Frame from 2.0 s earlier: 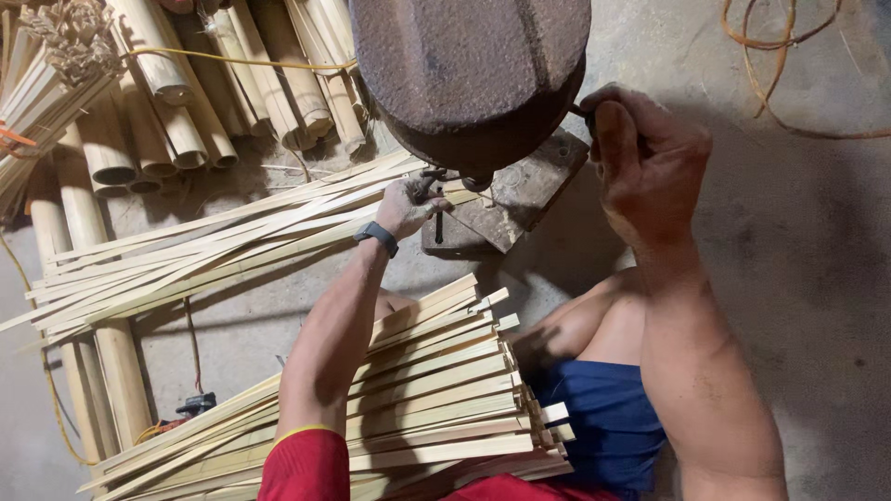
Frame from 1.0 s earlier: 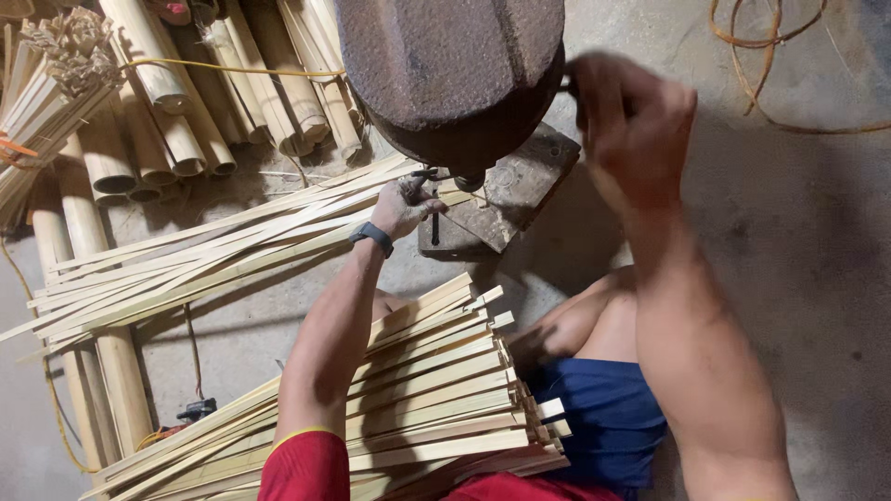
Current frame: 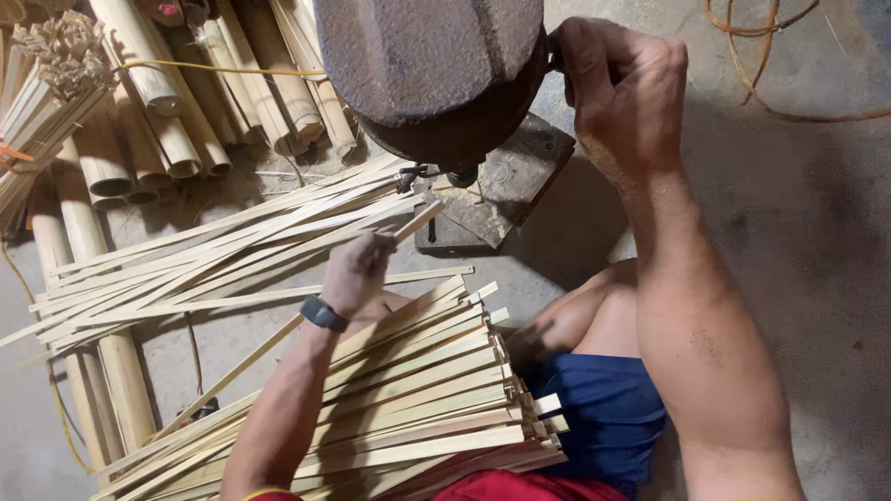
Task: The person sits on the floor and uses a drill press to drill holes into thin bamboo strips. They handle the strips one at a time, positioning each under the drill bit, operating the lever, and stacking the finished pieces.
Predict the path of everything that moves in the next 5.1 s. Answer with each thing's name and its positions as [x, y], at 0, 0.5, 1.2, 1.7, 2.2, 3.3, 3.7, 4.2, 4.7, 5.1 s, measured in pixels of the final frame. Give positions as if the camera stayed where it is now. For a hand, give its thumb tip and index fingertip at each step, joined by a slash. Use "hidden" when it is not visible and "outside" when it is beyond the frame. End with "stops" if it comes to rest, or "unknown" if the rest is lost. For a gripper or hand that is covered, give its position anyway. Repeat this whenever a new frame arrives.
drill press feed lever: [554, 58] [557, 60] [559, 60] [563, 100] [555, 117] [564, 43] [562, 46] [556, 55] [558, 75] [550, 106]
thin bamboo strip: [290, 327] [245, 300] [254, 245] [249, 246] [248, 250] [216, 291] stops
thin bamboo strip: hidden hidden hidden hidden hidden [280, 360] [276, 335] [250, 269] [248, 245] [246, 249]
left hand: [388, 251]/[394, 243] [432, 252]/[443, 238] [425, 204]/[425, 197] [423, 204]/[429, 196] [420, 207]/[426, 199] [400, 286]/[406, 281] [393, 248]/[398, 233] [424, 214]/[420, 203] [424, 205]/[422, 193] [422, 204]/[421, 196]
right hand: [568, 26]/[561, 75] [571, 26]/[562, 82] [577, 28]/[552, 68] [582, 85]/[564, 96] [572, 122]/[558, 128] [577, 8]/[572, 72] [572, 14]/[564, 75] [568, 26]/[559, 71] [584, 49]/[558, 75] [569, 94]/[552, 97]

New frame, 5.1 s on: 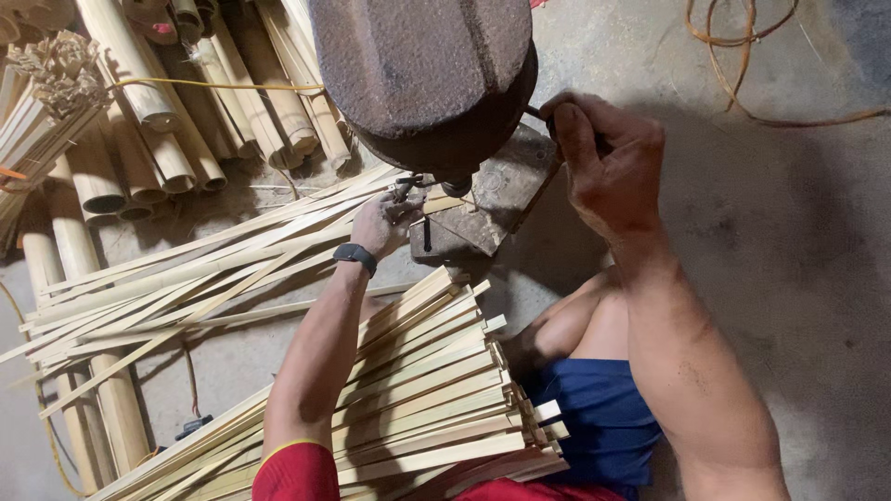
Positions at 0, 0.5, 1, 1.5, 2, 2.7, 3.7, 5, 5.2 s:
drill press feed lever: [543, 117] [540, 131] [537, 26] [550, 24] [546, 32] [547, 23] [548, 60] [539, 20] [545, 27]
thin bamboo strip: [244, 260] [241, 262] [216, 284] stops
thin bamboo strip: hidden hidden hidden [293, 384] [238, 365] [251, 271] [244, 265] [224, 282] [185, 288]
left hand: [419, 213]/[418, 204] [417, 214]/[418, 205] [384, 221]/[390, 205] [400, 320]/[405, 316] [420, 290]/[428, 279] [416, 224]/[425, 216] [418, 219]/[424, 211] [379, 230]/[398, 218] [356, 239]/[346, 216]
right hand: [561, 105]/[545, 108] [558, 133]/[544, 131] outside/[526, 37] outside/[530, 16] [543, 16]/[520, 34] [550, 4]/[523, 25] [580, 48]/[543, 82] outside/[532, 59] [574, 10]/[540, 72]

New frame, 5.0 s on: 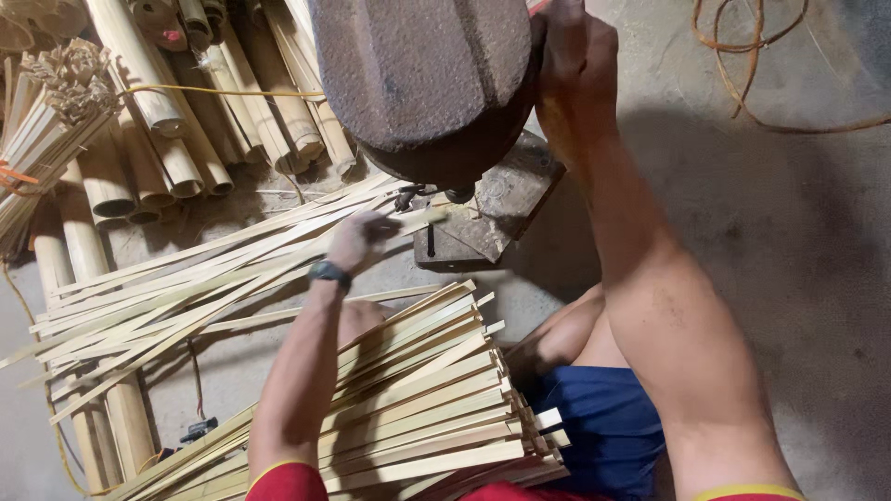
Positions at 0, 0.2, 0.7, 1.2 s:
thin bamboo strip: [230, 285] [191, 291] [199, 285] [199, 285]
thin bamboo strip: hidden hidden [278, 354] [245, 281]
left hand: [382, 235]/[401, 224] [360, 244]/[350, 221] [398, 266]/[402, 254] [432, 221]/[427, 216]
right hand: [567, 4]/[532, 68] [573, 21]/[540, 81] [558, 28]/[543, 79] [575, 20]/[549, 85]

